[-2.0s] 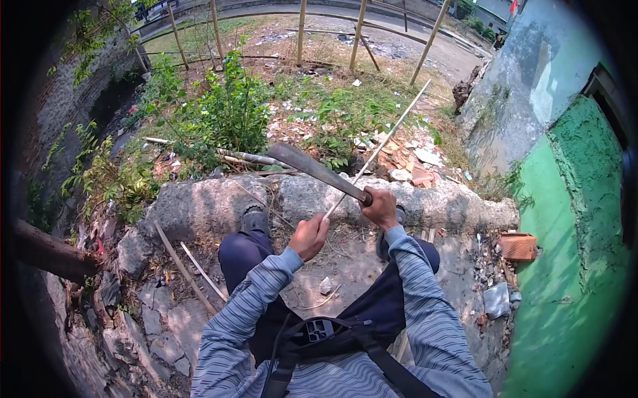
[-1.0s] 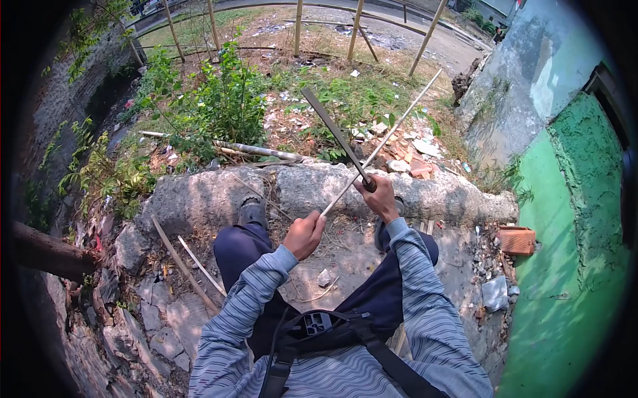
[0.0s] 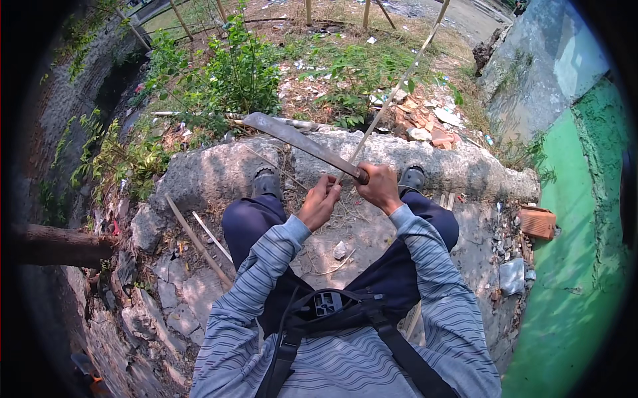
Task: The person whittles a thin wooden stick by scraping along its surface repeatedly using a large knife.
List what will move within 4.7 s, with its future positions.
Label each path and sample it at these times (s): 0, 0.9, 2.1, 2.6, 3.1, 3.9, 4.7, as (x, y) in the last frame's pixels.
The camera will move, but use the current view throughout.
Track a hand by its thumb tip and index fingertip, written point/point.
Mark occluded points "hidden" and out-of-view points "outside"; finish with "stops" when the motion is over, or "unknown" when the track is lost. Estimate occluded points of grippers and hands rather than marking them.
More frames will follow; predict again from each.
large machete knife: (309, 146) (315, 131) (356, 97) (392, 91) (406, 92) (396, 91) (392, 90)
thin wooden stick: (383, 109) (375, 106) (382, 103) (390, 102) (400, 103) stops
right hand: (355, 179)/(360, 174) (357, 171)/(359, 165) (378, 149)/(382, 147) (375, 141)/(376, 144) (382, 139)/(382, 143) stops

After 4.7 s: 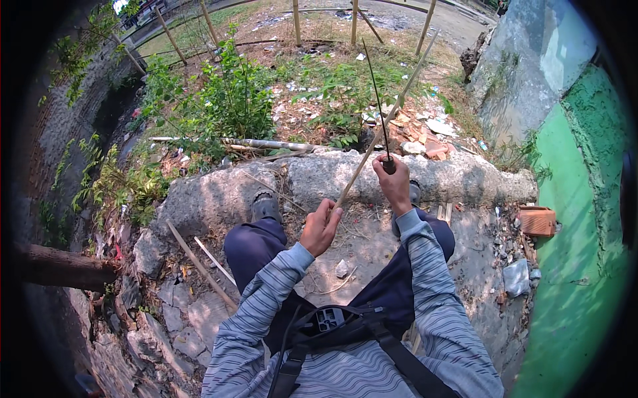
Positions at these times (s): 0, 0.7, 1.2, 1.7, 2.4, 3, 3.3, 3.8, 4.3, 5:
large machete knife: (381, 109) (362, 118) (300, 167) (297, 171) (339, 130) (364, 122) (352, 127) (296, 175) (303, 163) (300, 169)
thin wooden stick: (386, 122) (367, 130) (374, 122) (373, 126) (363, 123) (378, 127) (366, 146) (361, 135) (354, 136) (364, 131)
left hand: (341, 209)/(335, 210) (334, 202)/(336, 213) (337, 206)/(338, 214) (336, 210)/(330, 210) (335, 203)/(331, 201) (343, 215)/(334, 216) (339, 210)/(335, 217) (337, 220)/(336, 208) (335, 223)/(336, 206) (339, 229)/(338, 216)
right hand: (374, 161)/(376, 165) (362, 173)/(371, 178) (342, 201)/(352, 196) (340, 203)/(348, 200) (343, 184)/(348, 186) (356, 174)/(360, 178) (354, 178)/(358, 186) (340, 210)/(344, 203) (339, 202)/(345, 196) (341, 202)/(348, 196)

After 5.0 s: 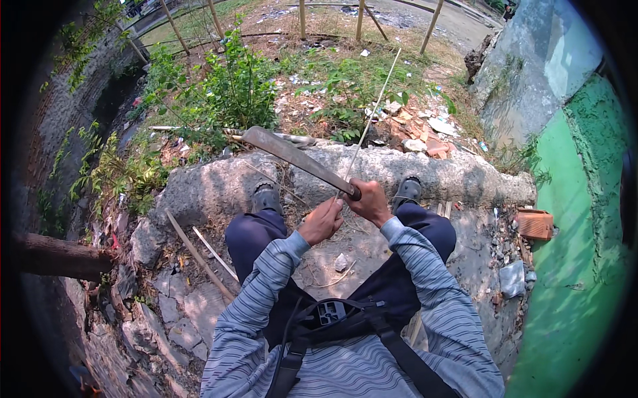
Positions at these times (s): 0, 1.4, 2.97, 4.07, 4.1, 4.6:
large machete knife: (303, 161) (386, 110) (309, 148) (308, 158) (308, 160) (303, 166)
thin wooden stick: (368, 125) (390, 125) (366, 123) (370, 137) (371, 138) (364, 150)
left hand: (340, 223)/(340, 209) (345, 209)/(349, 217) (331, 199)/(325, 208) (328, 208)/(322, 214) (328, 209)/(322, 215) (322, 218)/(316, 227)
right hand: (343, 196)/(350, 190) (364, 162)/(364, 165) (351, 187)/(354, 179) (353, 188)/(353, 182) stops

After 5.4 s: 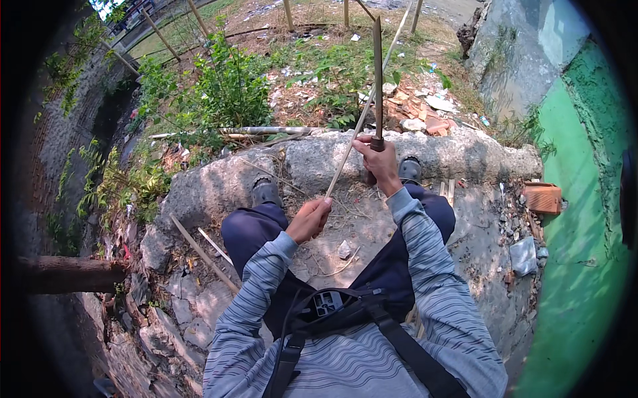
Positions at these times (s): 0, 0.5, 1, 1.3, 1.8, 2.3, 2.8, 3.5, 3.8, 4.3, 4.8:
large machete knife: (379, 90) (375, 86) (298, 138) (286, 154) (287, 153) (296, 142) (297, 140) (329, 112) (397, 91) (396, 98) (352, 93)
thin wooden stick: (366, 109) (374, 104) (351, 91) (356, 106) (354, 107) (353, 110) (353, 111) (360, 117) (365, 107) (376, 89) (335, 112)
left hand: (328, 198)/(324, 213) (331, 187)/(326, 193) (323, 178)/(323, 191) (322, 183)/(320, 189) (320, 183)/(317, 190) (322, 187)/(316, 193) (324, 186)/(320, 195) (322, 192)/(314, 196) (326, 187)/(323, 197) (338, 191)/(337, 198) (338, 186)/(338, 175)
right hand: (355, 142)/(356, 143) (354, 141)/(356, 143) (335, 178)/(342, 175) (331, 185)/(336, 177) (332, 181)/(336, 174) (336, 176)/(339, 166) (339, 171)/(340, 164) (358, 151)/(364, 151) (368, 135)/(369, 147) (359, 138)/(358, 135) (342, 155)/(342, 152)

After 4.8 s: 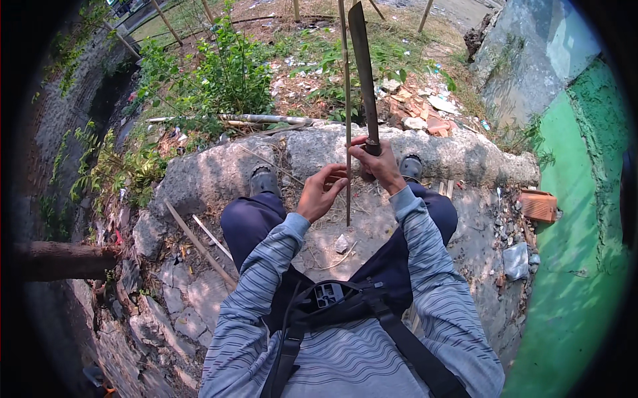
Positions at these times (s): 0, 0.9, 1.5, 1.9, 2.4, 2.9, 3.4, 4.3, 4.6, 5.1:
large machete knife: (367, 88) (336, 110) (343, 95) (347, 83) (298, 130) (295, 135) (304, 128) (299, 134) (300, 135) (308, 129)
thin wooden stick: (348, 104) (186, 134) (226, 149) (277, 157) (323, 190) stops
left hand: (346, 180)/(346, 168) (312, 157)/(308, 153) (302, 163)/(297, 147) (284, 152)/(276, 157) (334, 169)/(335, 180) (326, 175)/(323, 179) (324, 176)/(325, 187) (327, 179)/(323, 181) (327, 181)/(321, 182) (326, 184)/(320, 186)
right hand: (352, 149)/(352, 145) (343, 168)/(342, 161) (359, 149)/(365, 147) (363, 141)/(368, 127) (347, 167)/(349, 160) (341, 175)/(345, 170) (344, 167)/(345, 161) (341, 174)/(341, 164) (342, 171)/(342, 162) (345, 169)/(346, 163)

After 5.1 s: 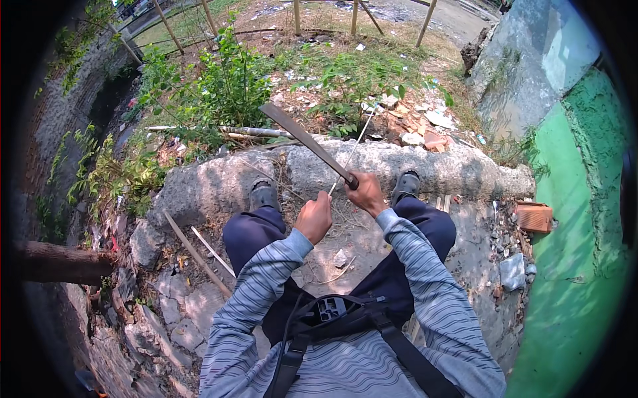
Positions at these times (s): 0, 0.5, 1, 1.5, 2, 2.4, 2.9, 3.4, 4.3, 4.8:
large machete knife: (312, 145) (320, 139) (326, 135) (312, 146) (384, 135) (408, 103) (315, 149) (316, 145) (314, 145) (323, 138)
thin wooden stick: (324, 205) (325, 207) (324, 209) (313, 226) (302, 242) (320, 201) (325, 209) (322, 221) stops
left hand: (330, 200)/(324, 202) (332, 201)/(326, 202) (330, 208)/(322, 210) (319, 226)/(311, 226) (303, 246)/(301, 252) (331, 189)/(329, 198) (340, 190)/(344, 196) (337, 199)/(338, 208) stops
right hand: (348, 186)/(348, 180) (354, 180)/(354, 175) (355, 177)/(356, 172) (351, 182)/(350, 177) (376, 165)/(374, 168) (393, 156)/(392, 155) (362, 190)/(360, 183) (356, 185)/(355, 178) (356, 184)/(354, 175) (360, 180)/(359, 173)

